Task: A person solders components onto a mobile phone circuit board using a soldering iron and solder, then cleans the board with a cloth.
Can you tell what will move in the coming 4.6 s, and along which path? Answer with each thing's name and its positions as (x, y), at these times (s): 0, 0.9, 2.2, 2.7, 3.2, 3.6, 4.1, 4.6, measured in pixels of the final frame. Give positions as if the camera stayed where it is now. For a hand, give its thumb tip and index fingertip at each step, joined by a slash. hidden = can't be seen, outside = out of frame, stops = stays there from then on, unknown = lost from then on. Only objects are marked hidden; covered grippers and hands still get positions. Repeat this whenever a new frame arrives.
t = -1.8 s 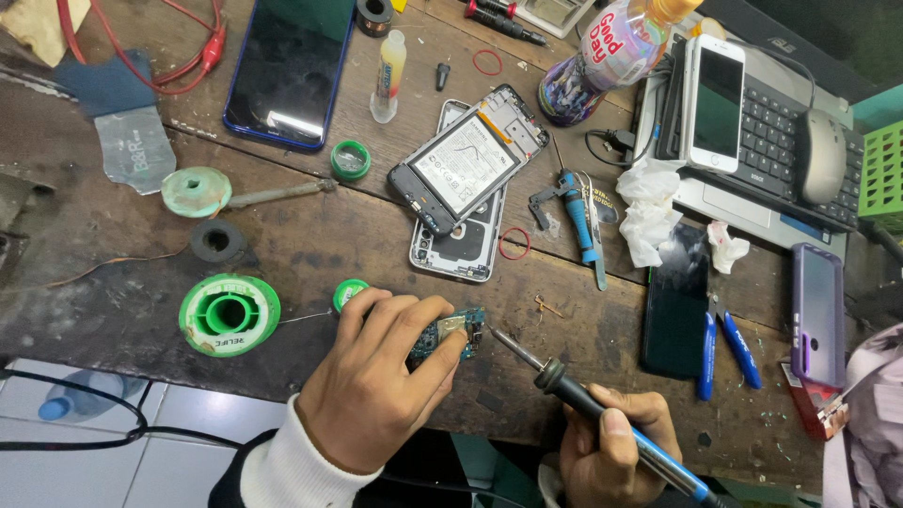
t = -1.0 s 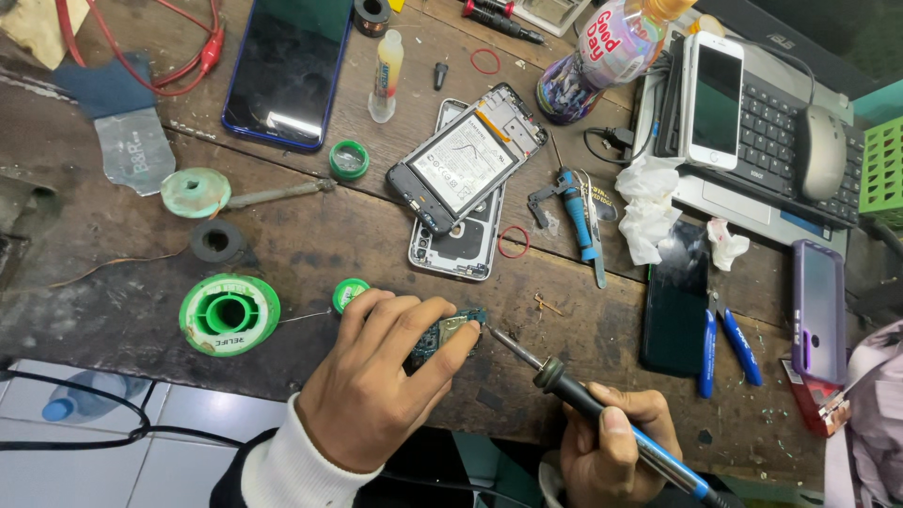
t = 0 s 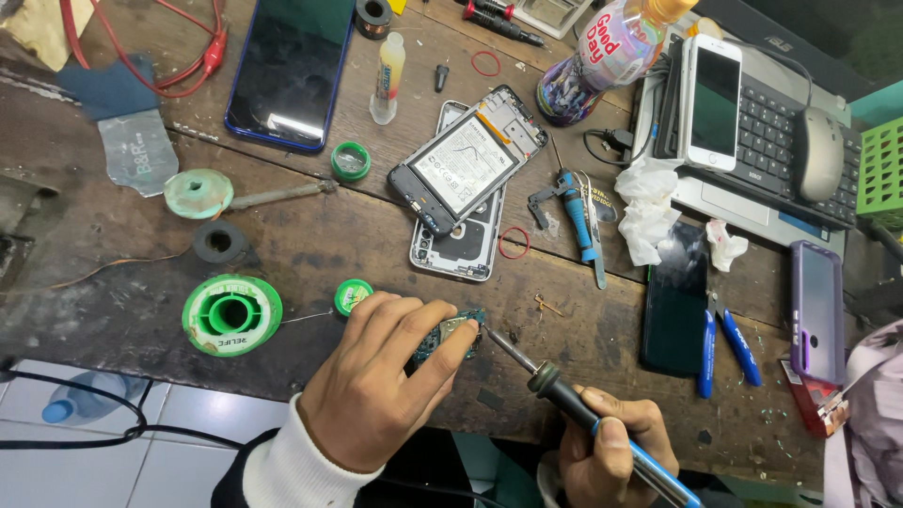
blue phone circuit board: (446, 334) (469, 343) stops
blue-handled soldering iron: (569, 401) (585, 421) (566, 431) stops
left hand: (446, 347)/(471, 333) (456, 363)/(469, 323) stops
right hand: (611, 424)/(587, 414) (612, 464)/(608, 429) (585, 465)/(582, 436) (586, 469)/(584, 439) (584, 466)/(579, 436) (585, 467)/(582, 437) (582, 464)/(579, 435) (577, 465)/(577, 436)

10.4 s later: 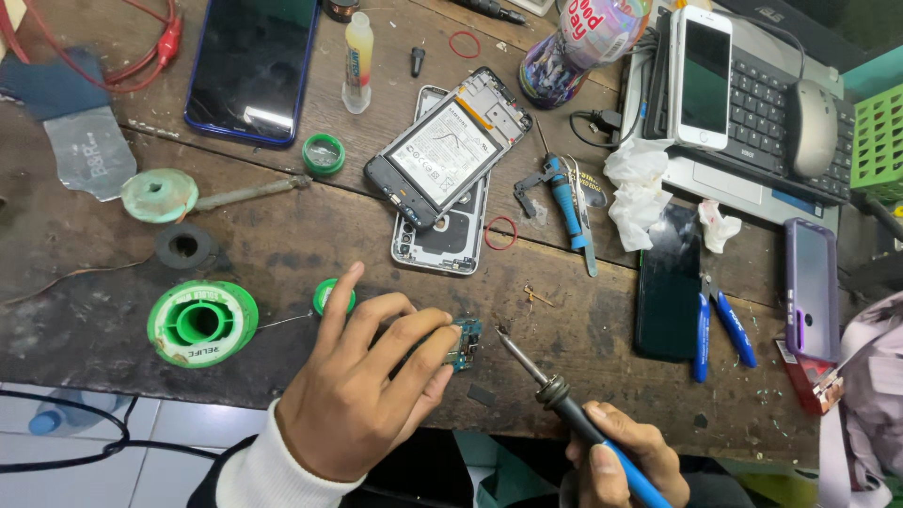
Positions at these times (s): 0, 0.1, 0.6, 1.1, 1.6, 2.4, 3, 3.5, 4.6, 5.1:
left hand: (443, 358)/(454, 341) (445, 358)/(456, 340) (442, 355)/(458, 339) (443, 357)/(459, 337) (445, 359)/(459, 337) (441, 354)/(457, 320) (426, 345)/(458, 315) stops
right hand: (604, 448)/(595, 420) (598, 449)/(588, 418) (594, 444)/(583, 416) (599, 443)/(583, 412) (604, 442)/(584, 413) (615, 449)/(602, 406) (587, 463)/(583, 420) (581, 457)/(577, 415) stops

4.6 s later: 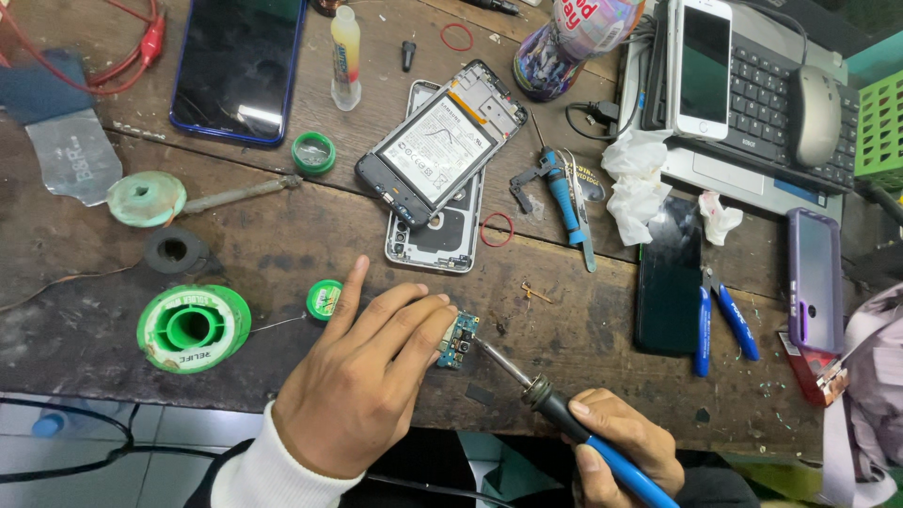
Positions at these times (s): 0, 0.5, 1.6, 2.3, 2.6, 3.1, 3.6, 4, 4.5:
blue-handled soldering iron: (560, 413) (561, 415) (603, 406) (600, 412) (587, 411) (584, 412) (584, 411) (596, 413) (587, 413)
left hand: (421, 348)/(453, 318) (424, 346)/(453, 318) (432, 342)/(442, 329) (468, 359)/(459, 345) stops
right hand: (586, 457)/(579, 413) (586, 452)/(582, 412) (630, 452)/(623, 416) (632, 450)/(619, 418) (614, 445)/(604, 422) (609, 445)/(600, 421) (612, 445)/(600, 418) (624, 449)/(611, 422) (620, 444)/(603, 421)

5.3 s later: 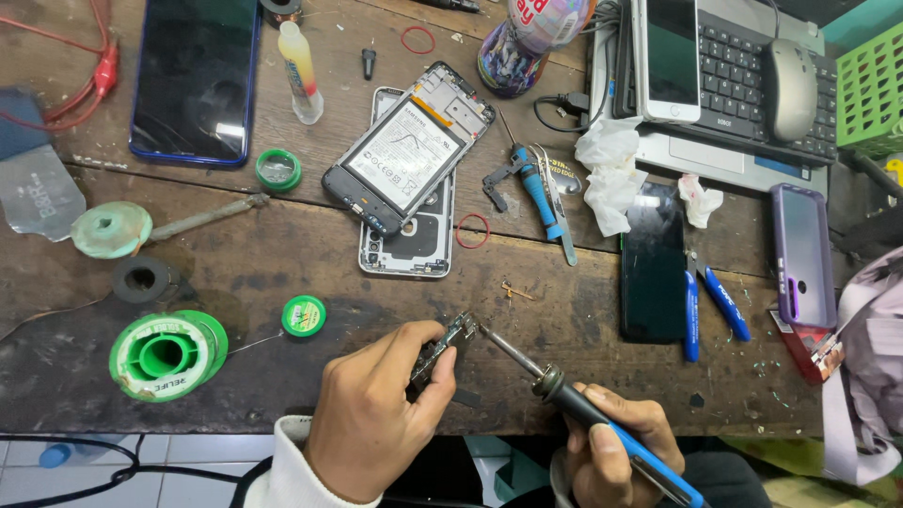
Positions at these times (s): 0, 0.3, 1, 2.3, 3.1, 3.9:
blue-handled soldering iron: (574, 404) (569, 403) (568, 404) (564, 400) (603, 415) (587, 426)
right hand: (602, 438)/(590, 415) (595, 437)/(590, 406) (596, 436)/(587, 408) (588, 436)/(581, 397) (629, 455)/(624, 420) (621, 471)/(612, 430)

